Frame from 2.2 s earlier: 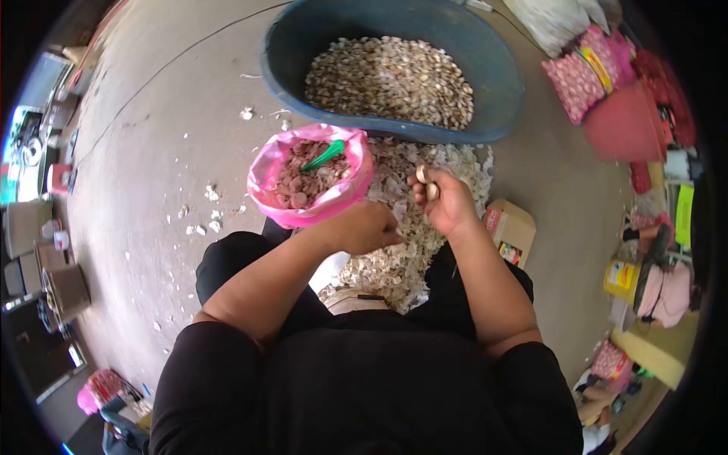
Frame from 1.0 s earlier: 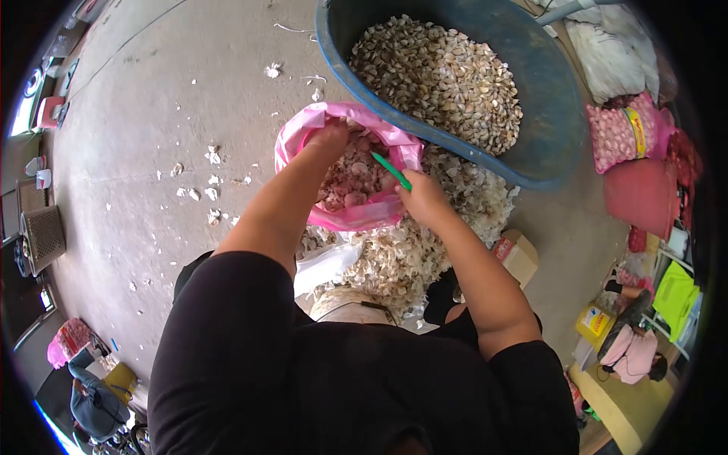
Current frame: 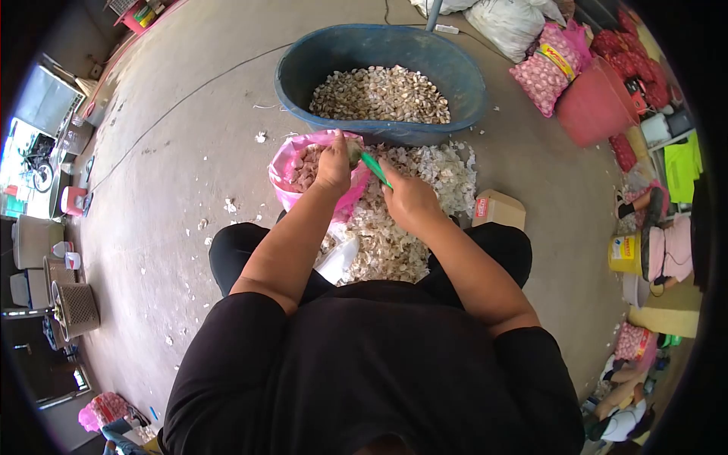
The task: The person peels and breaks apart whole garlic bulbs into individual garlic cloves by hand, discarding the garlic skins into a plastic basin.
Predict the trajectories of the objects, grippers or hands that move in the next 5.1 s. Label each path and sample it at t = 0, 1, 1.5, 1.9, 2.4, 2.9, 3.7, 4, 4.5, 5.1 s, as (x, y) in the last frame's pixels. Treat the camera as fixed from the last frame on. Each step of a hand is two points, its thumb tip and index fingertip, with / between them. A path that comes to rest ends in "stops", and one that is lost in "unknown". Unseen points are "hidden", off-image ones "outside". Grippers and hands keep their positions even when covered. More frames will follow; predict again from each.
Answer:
green utility knife: (375, 169) (382, 162) (351, 174) (330, 163) stops
garlic bulb: (353, 151) (349, 149) (323, 170) (387, 163) (382, 158) (383, 156) (387, 154) (390, 151) (396, 146) (393, 141)
left hand: (333, 129)/(355, 140) (323, 129)/(346, 133) (308, 151)/(321, 159) (383, 148)/(375, 161) (381, 137)/(390, 150) (381, 138)/(380, 150) (378, 134)/(387, 144) (391, 136)/(389, 147) (380, 137)/(390, 147) (392, 138)/(393, 138)
right hand: (387, 190)/(382, 164) (386, 185)/(379, 158) (339, 148)/(346, 141) (377, 172)/(383, 169) (401, 143)/(403, 151) (398, 141)/(397, 159) (393, 139)/(388, 153) (396, 135)/(390, 147) (411, 131)/(401, 140) (405, 135)/(407, 141)

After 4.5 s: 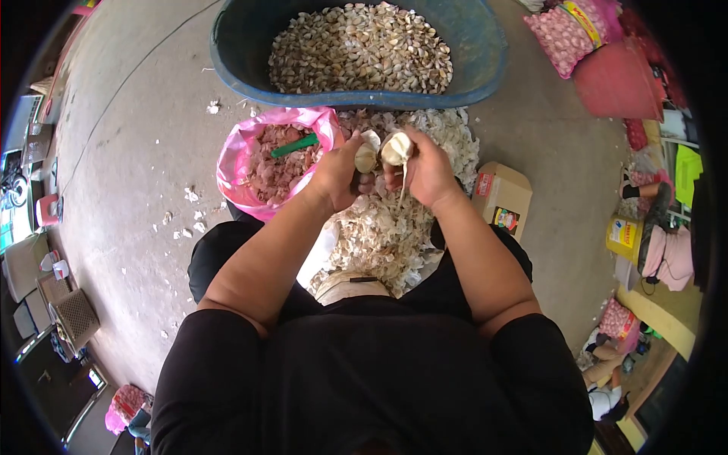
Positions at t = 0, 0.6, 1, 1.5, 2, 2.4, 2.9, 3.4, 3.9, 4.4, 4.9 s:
garlic bulb: (382, 151) (378, 147) (389, 157) (379, 146) (378, 150) (376, 148) (381, 150) (366, 148) (343, 146) (364, 156) (380, 152)
left hand: (358, 134)/(374, 150) (377, 148)/(378, 140) (384, 159)/(383, 148) (375, 149)/(372, 136) (381, 152)/(378, 144) (387, 156)/(387, 143) (374, 139)/(370, 145) (356, 136)/(355, 149) (340, 145)/(342, 136) (358, 165)/(361, 152) (378, 156)/(386, 147)
right hand: (407, 129)/(391, 146) (398, 138)/(400, 145) (394, 139)/(395, 151) (391, 141)/(388, 148) (391, 144)/(395, 152) (391, 142)/(397, 150) (382, 149)/(382, 148) (375, 159)/(384, 153) (361, 126)/(363, 131) (354, 173)/(378, 166) (377, 165)/(395, 164)

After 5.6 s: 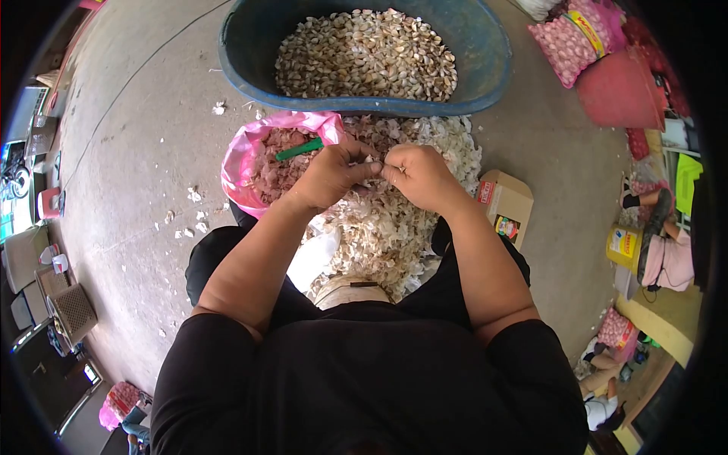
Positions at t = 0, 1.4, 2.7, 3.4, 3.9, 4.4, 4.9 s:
garlic bulb: (373, 163) (361, 149) (390, 153) (387, 146) (365, 149) (391, 150) (393, 144)
left hand: (377, 165)/(378, 161) (356, 130)/(372, 142) (389, 146)/(388, 137) (380, 146)/(383, 140) (362, 123)/(383, 136) (388, 153)/(382, 146) (384, 140)/(388, 146)
right hand: (381, 167)/(393, 170) (392, 168)/(405, 165) (420, 142)/(428, 131) (387, 146)/(393, 151) (410, 140)/(396, 138) (399, 153)/(396, 143) (398, 147)/(399, 138)

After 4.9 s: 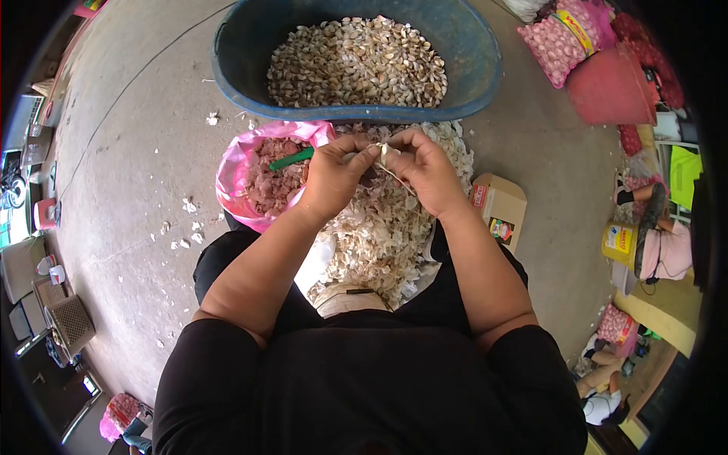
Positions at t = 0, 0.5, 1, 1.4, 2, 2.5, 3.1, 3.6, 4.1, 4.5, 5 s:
garlic bulb: (383, 151) (379, 151) (373, 158) (376, 159) (380, 165) (370, 174) (371, 162) (372, 172) (370, 153) (351, 165) (349, 151)
loose garlic cloves: hidden hidden hidden hidden hidden (398, 149) (394, 161) (387, 150) (383, 170) (400, 147) hidden
left hand: (374, 148)/(378, 153) (368, 147)/(374, 152) (365, 145)/(368, 152) (377, 156)/(378, 155) (368, 149)/(369, 154) (368, 152)/(368, 159) (377, 155)/(370, 162) (394, 180)/(383, 160) (373, 152)/(370, 164) (349, 147)/(359, 147) (340, 137)/(352, 143)
right hand: (388, 154)/(389, 146) (382, 163)/(395, 157) (375, 164)/(377, 151) (381, 165)/(385, 154) (395, 155)/(392, 150) (401, 145)/(399, 142) (393, 150)/(386, 149) (389, 147)/(385, 147) (380, 149)/(375, 151) (398, 126)/(391, 133) (350, 159)/(366, 160)

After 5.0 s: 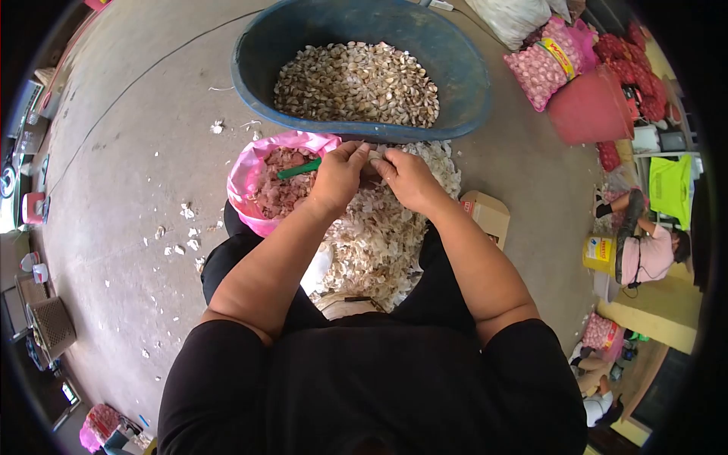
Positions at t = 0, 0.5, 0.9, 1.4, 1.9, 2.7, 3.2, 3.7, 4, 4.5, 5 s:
garlic bulb: (372, 157) (369, 174) (383, 163) (396, 154) (389, 149) (384, 151) (376, 175) (370, 167) (380, 175) (415, 166) (401, 163)
left hand: (367, 144)/(374, 151) (369, 145)/(381, 167) (374, 138)/(390, 152) (378, 143)/(395, 148) (378, 144)/(390, 148) (379, 148)/(386, 141) (385, 191)/(379, 175) (367, 182)/(362, 168) (381, 187)/(379, 173) (411, 172)/(412, 162) (396, 163)/(400, 157)
right hand: (374, 164)/(384, 167) (421, 171)/(428, 188) (404, 167)/(407, 154) (392, 153)/(400, 147) (398, 138)/(394, 137) (421, 159)/(419, 146) (379, 168)/(383, 176) (363, 170)/(368, 177) (383, 168)/(388, 178) (414, 176)/(421, 174) (415, 167)/(411, 167)

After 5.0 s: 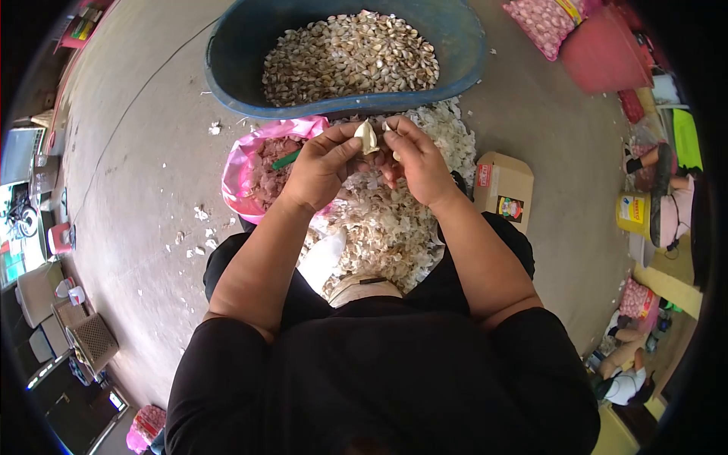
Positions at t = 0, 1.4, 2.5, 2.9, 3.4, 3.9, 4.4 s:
garlic bulb: (366, 138) (296, 160) (253, 170) (254, 177) (239, 203) (247, 182) (287, 162)
loose garlic cloves: (394, 148) (356, 59) hidden hidden hidden hidden hidden
left hand: (357, 139)/(366, 130) (295, 160)/(303, 158) (264, 174)/(268, 159) (261, 196)/(252, 172) (241, 220)/(230, 208) (241, 188)/(241, 177) (292, 176)/(291, 163)
right hand: (381, 139)/(379, 140) (343, 67)/(361, 53) (332, 168)/(340, 158) (257, 180)/(262, 173) (232, 183)/(249, 179) (237, 172)/(268, 175) (286, 143)/(299, 155)

